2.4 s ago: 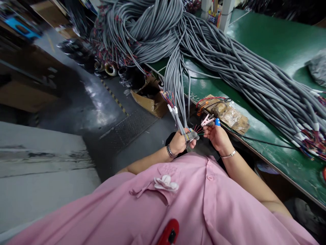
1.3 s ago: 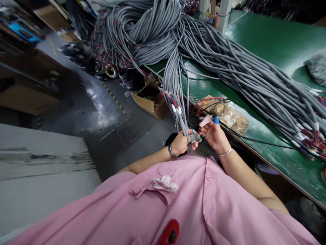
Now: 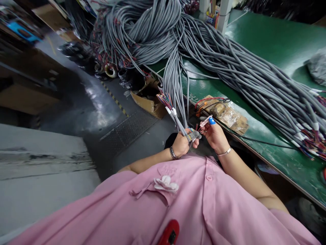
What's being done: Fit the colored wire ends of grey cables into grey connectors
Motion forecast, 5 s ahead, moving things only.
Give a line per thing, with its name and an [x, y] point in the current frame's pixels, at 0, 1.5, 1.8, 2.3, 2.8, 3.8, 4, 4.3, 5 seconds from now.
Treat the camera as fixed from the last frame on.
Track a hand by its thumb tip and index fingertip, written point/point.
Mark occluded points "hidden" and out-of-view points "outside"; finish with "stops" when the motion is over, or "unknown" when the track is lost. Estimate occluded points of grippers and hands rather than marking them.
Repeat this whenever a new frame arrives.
bunch of grey cables with colored wire ends: [175, 116] [175, 116] [174, 116] [172, 118] [174, 117] [177, 124] [182, 126] [188, 124] [180, 121]
left hand: [198, 132]/[199, 137] [198, 130]/[197, 134] [197, 130]/[197, 134] [196, 131]/[196, 134] [197, 129]/[197, 133] [198, 136]/[197, 141] [201, 140]/[198, 143] [202, 139]/[199, 143] [198, 136]/[198, 140]
right hand: [212, 118]/[205, 122] [211, 116]/[206, 120] [213, 116]/[206, 121] [211, 119]/[205, 121] [212, 118]/[206, 122] [203, 132]/[202, 134] [200, 134]/[201, 135] stops

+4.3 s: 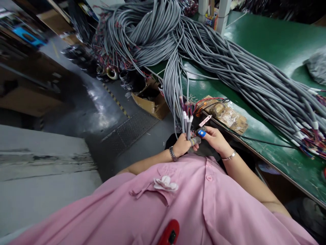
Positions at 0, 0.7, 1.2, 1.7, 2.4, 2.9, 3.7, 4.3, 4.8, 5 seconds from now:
bunch of grey cables with colored wire ends: [187, 124] [180, 121] [173, 115] [180, 114] [182, 114] [176, 117] [179, 113] [182, 112] [179, 112] [176, 115]
grey connector: [195, 141] [193, 138] [191, 134] [196, 135] [196, 135] [192, 137] [194, 133] [194, 132] [194, 133] [191, 136]
left hand: [202, 139]/[199, 142] [198, 136]/[197, 140] [197, 131]/[197, 135] [202, 131]/[200, 135] [202, 130]/[201, 136] [197, 134]/[198, 138] [199, 130]/[198, 135] [200, 129]/[197, 134] [198, 130]/[195, 133] [197, 132]/[194, 136]
right hand: [200, 134]/[199, 136] [198, 134]/[200, 134] [213, 121]/[205, 126] [210, 118]/[205, 121] [211, 117]/[205, 120] [214, 116]/[206, 122] [210, 116]/[204, 119] [211, 116]/[204, 120] [214, 116]/[205, 121] [217, 116]/[206, 122]

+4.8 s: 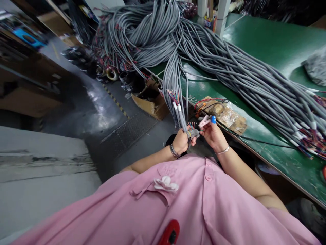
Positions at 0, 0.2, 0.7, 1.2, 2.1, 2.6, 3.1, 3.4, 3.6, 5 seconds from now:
bunch of grey cables with colored wire ends: [179, 112] [176, 116] [175, 115] [179, 116] [179, 120] [192, 137] [193, 141] [195, 141] [195, 140] [180, 131]
grey connector: [193, 133] [191, 136] [191, 132] [192, 134] [192, 137] [193, 147] [195, 148] [195, 148] [195, 149] [187, 136]
left hand: [198, 130]/[195, 134] [196, 132]/[194, 136] [196, 129]/[195, 132] [198, 131]/[196, 136] [197, 134]/[196, 137] [201, 148]/[197, 146] [202, 153]/[201, 147] [203, 152]/[202, 149] [202, 155]/[201, 152] [192, 134]/[196, 134]
right hand: [213, 117]/[204, 122] [216, 116]/[205, 123] [212, 119]/[203, 123] [210, 117]/[205, 121] [214, 120]/[205, 125] [198, 139]/[197, 137] [197, 144]/[197, 141] [198, 144]/[197, 138] [199, 146]/[196, 142] [200, 140]/[200, 140]

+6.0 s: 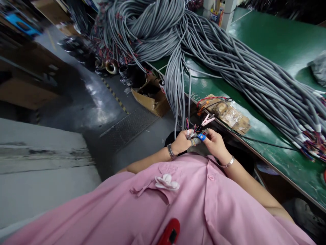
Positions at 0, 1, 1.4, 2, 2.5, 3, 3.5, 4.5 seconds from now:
bunch of grey cables with colored wire ends: [188, 133] [184, 128] [183, 128] [185, 130] [185, 130] [184, 130] [183, 129] [180, 127]
grey connector: [195, 142] [193, 135] [193, 134] [194, 137] [194, 137] [194, 137] [193, 135] [191, 133]
left hand: [202, 142]/[196, 142] [200, 132]/[197, 136] [199, 131]/[196, 136] [201, 134]/[199, 138] [201, 135]/[199, 139] [200, 134]/[198, 138] [200, 132]/[197, 137] [196, 131]/[194, 134]

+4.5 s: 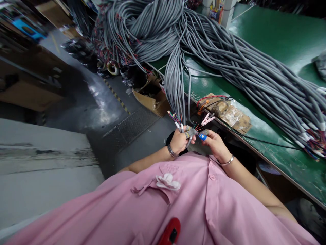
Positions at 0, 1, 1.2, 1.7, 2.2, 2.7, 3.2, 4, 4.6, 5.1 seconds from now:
bunch of grey cables with colored wire ends: [180, 127] [187, 122] [187, 121] [188, 120] [184, 123] [188, 121] [183, 125] stops
right hand: [201, 136]/[202, 137] [212, 115]/[207, 121] [213, 115]/[207, 121] [213, 115]/[207, 121] [213, 117]/[207, 122] [214, 114]/[208, 120] [214, 116]/[208, 121] [217, 114]/[207, 119] [214, 116]/[206, 120] [215, 113]/[207, 120]

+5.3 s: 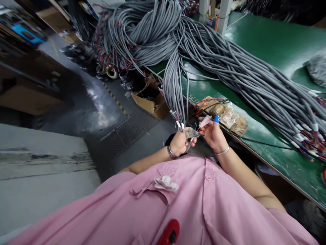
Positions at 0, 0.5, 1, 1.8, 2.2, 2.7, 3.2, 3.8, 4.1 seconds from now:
bunch of grey cables with colored wire ends: [180, 125] [178, 126] [179, 127] [178, 128] [178, 128] [177, 130] [177, 128] [179, 129] [176, 131]

